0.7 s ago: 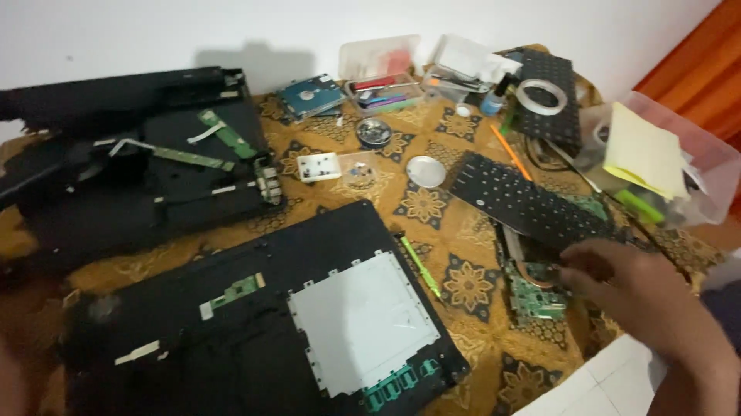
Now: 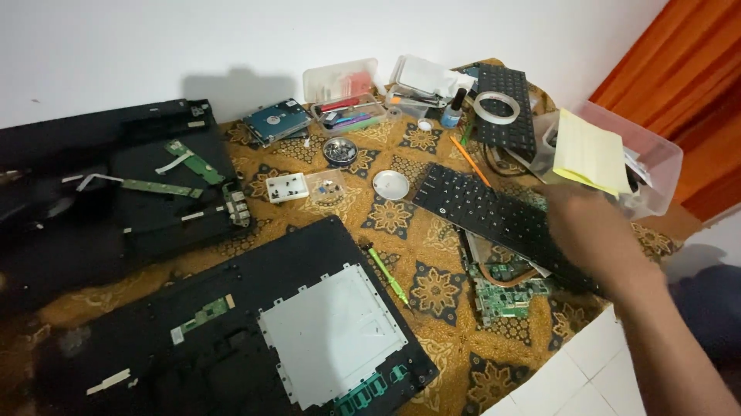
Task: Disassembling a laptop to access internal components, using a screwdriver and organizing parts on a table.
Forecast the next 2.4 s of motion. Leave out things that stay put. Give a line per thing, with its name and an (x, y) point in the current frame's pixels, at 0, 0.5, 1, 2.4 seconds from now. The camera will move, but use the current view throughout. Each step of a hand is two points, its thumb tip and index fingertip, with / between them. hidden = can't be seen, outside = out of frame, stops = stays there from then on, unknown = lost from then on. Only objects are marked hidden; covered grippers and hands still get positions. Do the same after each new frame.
white toothbrush: (528, 168) hidden hidden (47, 408)
right hand: (560, 207)/(536, 188) (517, 173)/(512, 174) (511, 180)/(514, 175) (46, 388)/(65, 387)

